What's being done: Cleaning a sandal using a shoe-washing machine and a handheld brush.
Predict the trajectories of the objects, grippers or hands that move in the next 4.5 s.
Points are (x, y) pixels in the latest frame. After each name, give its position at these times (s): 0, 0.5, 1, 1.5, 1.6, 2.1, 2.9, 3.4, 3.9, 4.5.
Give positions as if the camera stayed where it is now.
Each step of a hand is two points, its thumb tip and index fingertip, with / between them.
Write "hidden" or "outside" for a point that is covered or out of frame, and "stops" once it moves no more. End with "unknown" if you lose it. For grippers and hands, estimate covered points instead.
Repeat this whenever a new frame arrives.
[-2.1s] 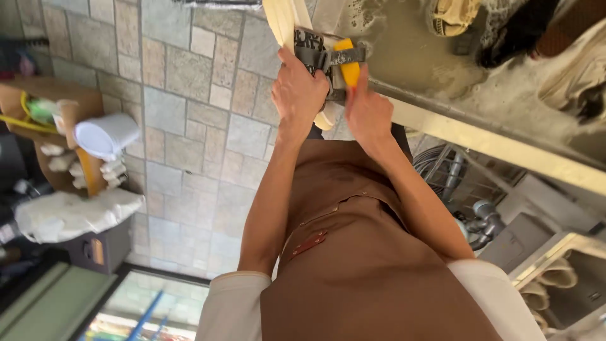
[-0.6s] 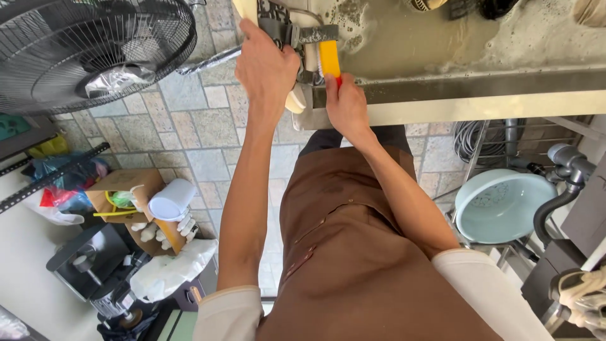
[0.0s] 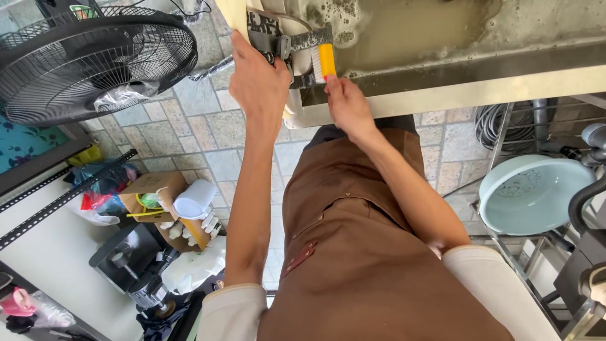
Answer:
cream sandal with gray straps: (268, 45) (258, 39) (263, 39) (269, 33) (271, 34) (289, 57) (359, 60) (399, 76) (372, 98) (366, 97)
yellow brush with red handle: (326, 63) (297, 10) (296, 14) (295, 28) (293, 5) (438, 61) (472, 39) (493, 42) (462, 31) (408, 39)
left hand: (276, 58)/(233, 31) (270, 59)/(228, 36) (274, 61)/(232, 36) (284, 61)/(237, 33) (283, 60)/(239, 34) (290, 74)/(269, 55) (333, 67)/(340, 60) (352, 74)/(340, 44) (380, 93)/(375, 78) (377, 80)/(371, 65)
right hand: (331, 78)/(327, 95) (296, 36)/(303, 50) (303, 44)/(307, 53) (301, 49)/(298, 71) (299, 21)/(299, 49) (424, 91)/(432, 92) (425, 57)/(455, 52) (434, 75)/(468, 67) (424, 64)/(441, 61) (409, 65)/(429, 60)

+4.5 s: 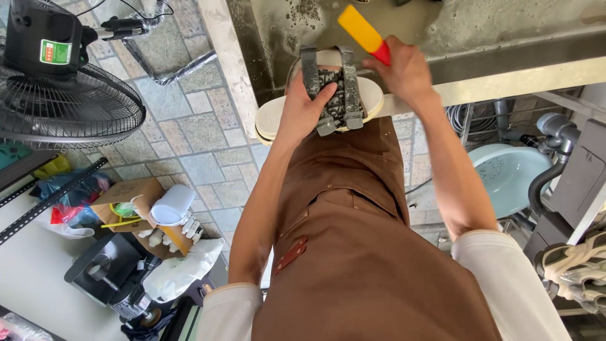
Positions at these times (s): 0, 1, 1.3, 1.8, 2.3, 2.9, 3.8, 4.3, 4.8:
cream sandal with gray straps: (324, 99) (308, 105) (302, 101) (299, 98) (299, 91) (306, 84) (308, 68) (315, 77) (311, 92)
yellow brush with red handle: (365, 36) (329, 72) (324, 66) (378, 53) (352, 74) (351, 75) (350, 77) (399, 44) (360, 29)
left hand: (332, 83)/(325, 68) (322, 145)/(297, 107) (291, 124)/(291, 107) (282, 134)/(272, 118) (285, 126)/(276, 96) (286, 95)/(271, 65) (312, 117)/(303, 33) (306, 110)/(314, 63) (314, 127)/(309, 102)
right hand: (369, 61)/(389, 55) (344, 81)/(344, 74) (346, 70)/(353, 73) (392, 52)/(402, 49) (364, 71)/(366, 60) (355, 81)/(366, 82) (349, 76)/(347, 77) (386, 64)/(377, 63) (382, 42)/(379, 30)

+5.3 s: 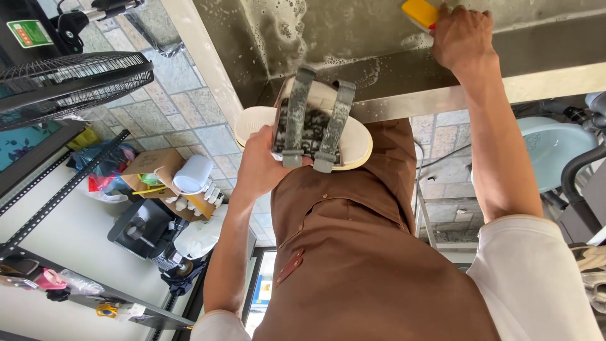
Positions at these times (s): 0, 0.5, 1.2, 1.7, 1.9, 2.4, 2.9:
cream sandal with gray straps: (305, 131) (303, 130) (291, 134) (270, 142) (266, 130) (242, 121) (225, 135)
yellow brush with red handle: (423, 14) (381, 18) (311, 51) (321, 55) (314, 64) (286, 46) (254, 58)
left hand: (308, 160)/(291, 125) (288, 157)/(304, 140) (309, 163)/(315, 154) (275, 170)/(268, 155) (251, 155)/(251, 153) (244, 134)/(243, 114) (236, 152)/(233, 119)
right hand: (435, 29)/(445, 14) (398, 30)/(405, 13) (319, 99)/(329, 71) (311, 88)/(313, 69) (298, 97)/(300, 82) (272, 79)/(285, 75) (245, 85)/(252, 71)

